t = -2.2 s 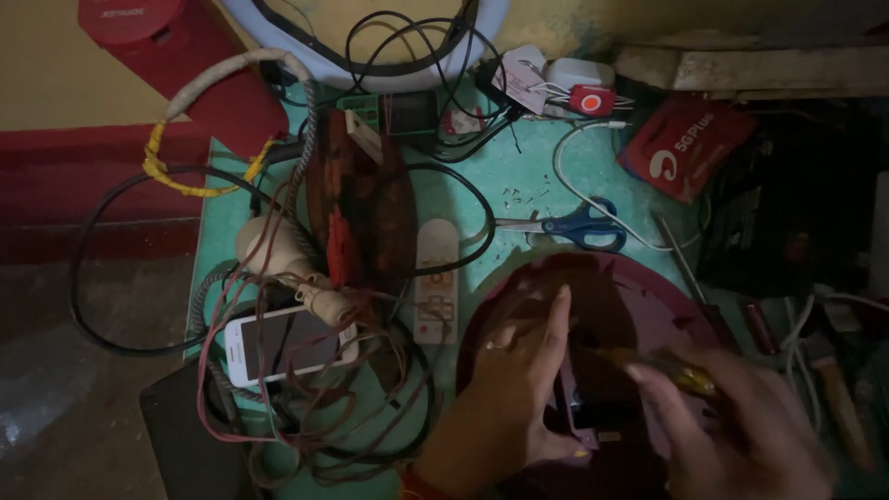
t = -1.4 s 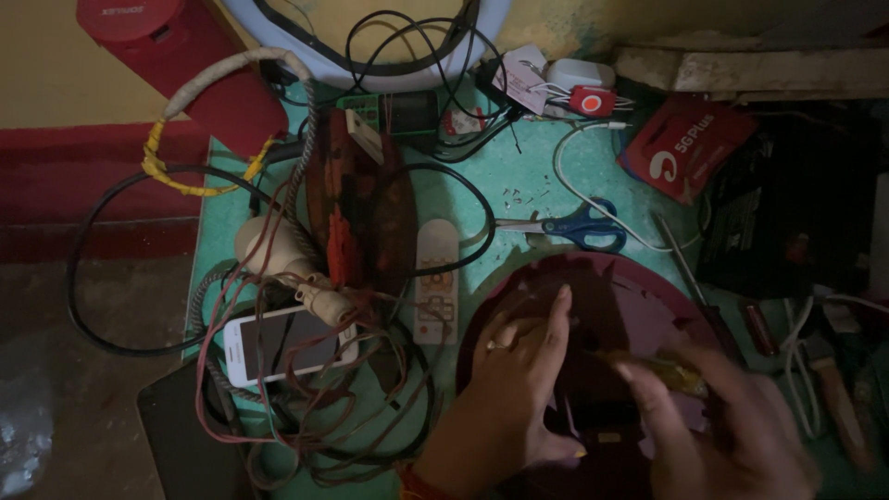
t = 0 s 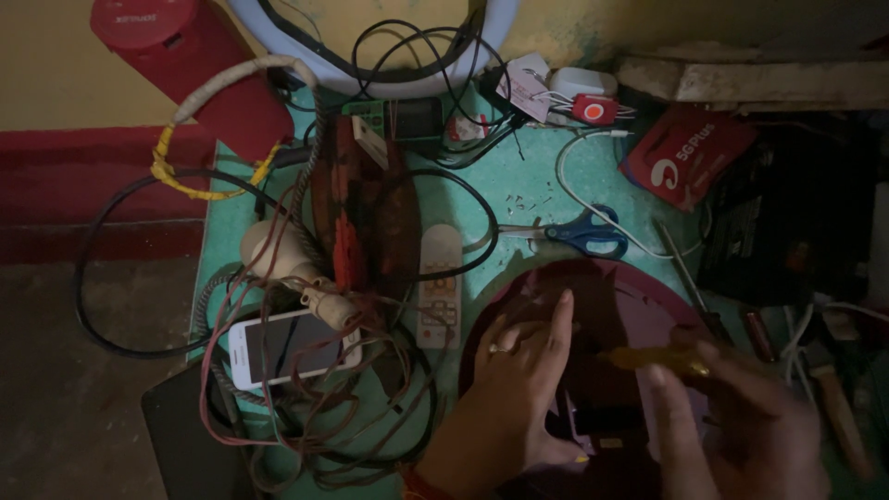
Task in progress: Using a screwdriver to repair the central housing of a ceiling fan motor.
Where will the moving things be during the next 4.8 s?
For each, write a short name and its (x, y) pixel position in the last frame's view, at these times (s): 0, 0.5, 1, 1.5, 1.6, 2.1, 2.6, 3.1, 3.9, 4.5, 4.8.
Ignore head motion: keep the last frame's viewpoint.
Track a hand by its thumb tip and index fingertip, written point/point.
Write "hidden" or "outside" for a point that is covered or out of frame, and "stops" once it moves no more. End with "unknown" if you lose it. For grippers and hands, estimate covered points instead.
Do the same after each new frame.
right hand: (666, 383)/(712, 356) (707, 391)/(754, 365) (707, 384)/(736, 379) (663, 382)/(719, 375) (667, 376)/(718, 371) (667, 383)/(687, 357) (667, 391)/(697, 371) (654, 388)/(680, 352) (665, 383)/(692, 346) (659, 382)/(698, 354) (666, 376)/(697, 330)

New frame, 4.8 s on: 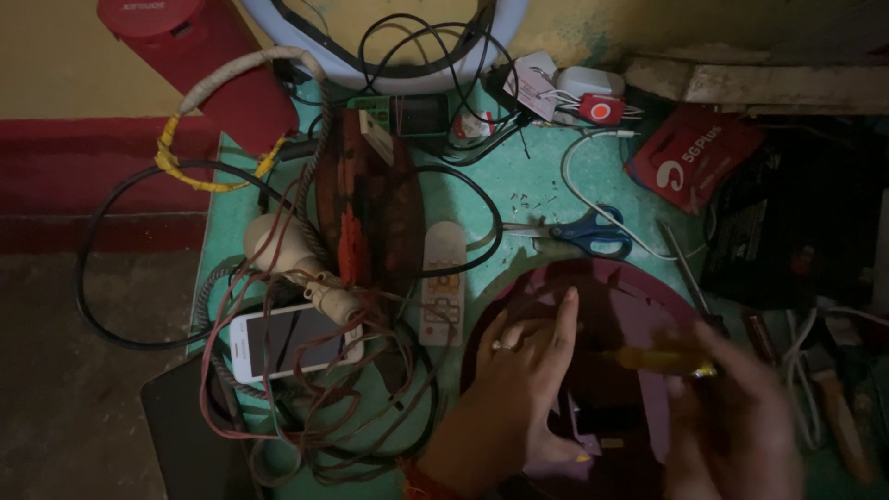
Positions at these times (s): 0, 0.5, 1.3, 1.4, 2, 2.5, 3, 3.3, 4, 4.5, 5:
yellow-handled screwdriver: (656, 361) (650, 359) (632, 369) (628, 370) (617, 361) (756, 378) (690, 363) (689, 359) (686, 359) (674, 362) (668, 363)
right hand: (672, 376)/(704, 329) (659, 379)/(679, 335) (602, 364)/(621, 360) (598, 362)/(616, 356) (607, 362)/(622, 351) (786, 384)/(786, 370) (699, 344)/(735, 352) (702, 348)/(739, 338) (689, 358)/(715, 338) (668, 369)/(733, 324) (682, 372)/(750, 351)

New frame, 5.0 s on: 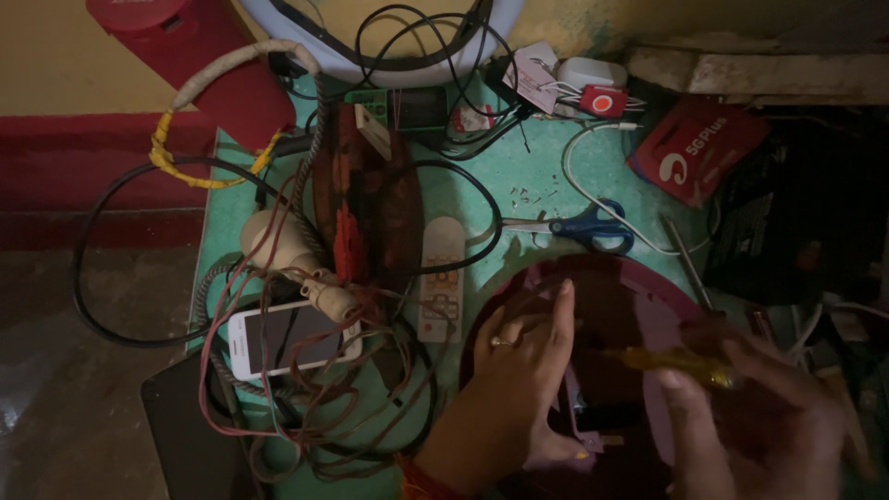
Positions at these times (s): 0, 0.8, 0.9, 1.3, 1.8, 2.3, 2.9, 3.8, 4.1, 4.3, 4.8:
yellow-handled screwdriver: (664, 362) (660, 362) (659, 363) (650, 357) (652, 357) (646, 360) (793, 370) (619, 372) (606, 371) stops
left hand: (595, 461)/(565, 283) (598, 464)/(564, 286) (597, 463)/(563, 286) (594, 460)/(564, 288) (592, 461)/(564, 290) (594, 459)/(565, 290) (604, 461)/(572, 303) (586, 454)/(570, 302) (583, 451)/(568, 302) (582, 449)/(570, 302) (570, 449)/(571, 299)
right hand: (678, 372)/(745, 351) (669, 377)/(707, 343) (672, 379)/(723, 351) (675, 375)/(713, 339) (670, 378)/(705, 342) (654, 391)/(680, 350) (694, 375)/(727, 345) (589, 360)/(603, 359) stops

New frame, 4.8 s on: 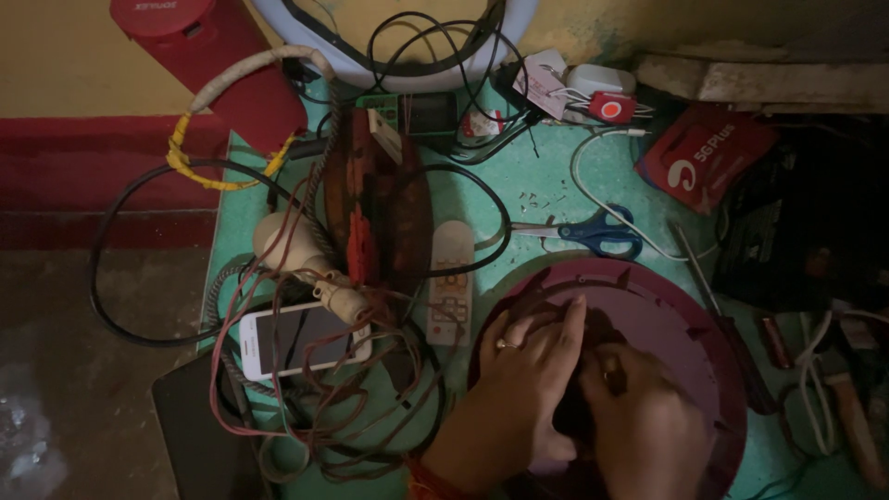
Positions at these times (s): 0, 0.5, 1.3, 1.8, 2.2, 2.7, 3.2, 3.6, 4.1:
left hand: (575, 449)/(577, 299) (586, 450)/(578, 300) (585, 447)/(575, 296) (590, 449)/(576, 296) stops

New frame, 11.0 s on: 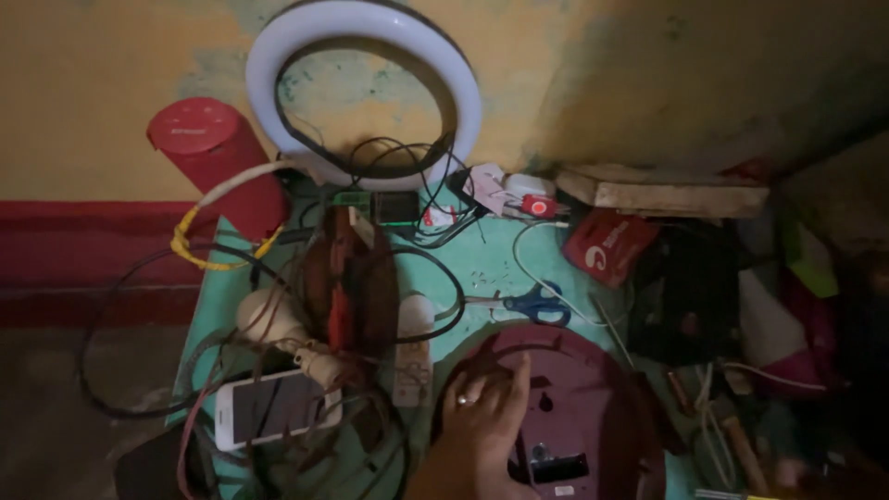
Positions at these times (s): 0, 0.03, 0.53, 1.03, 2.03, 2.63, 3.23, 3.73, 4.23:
yellow-handled screwdriver: hidden hidden hidden hidden (604, 486) (590, 489) (580, 486) (581, 490) (576, 495)
left hand: (551, 463)/(521, 361) (551, 465)/(519, 360) (545, 464)/(514, 370) outside/(515, 373) outside/(517, 367) stops

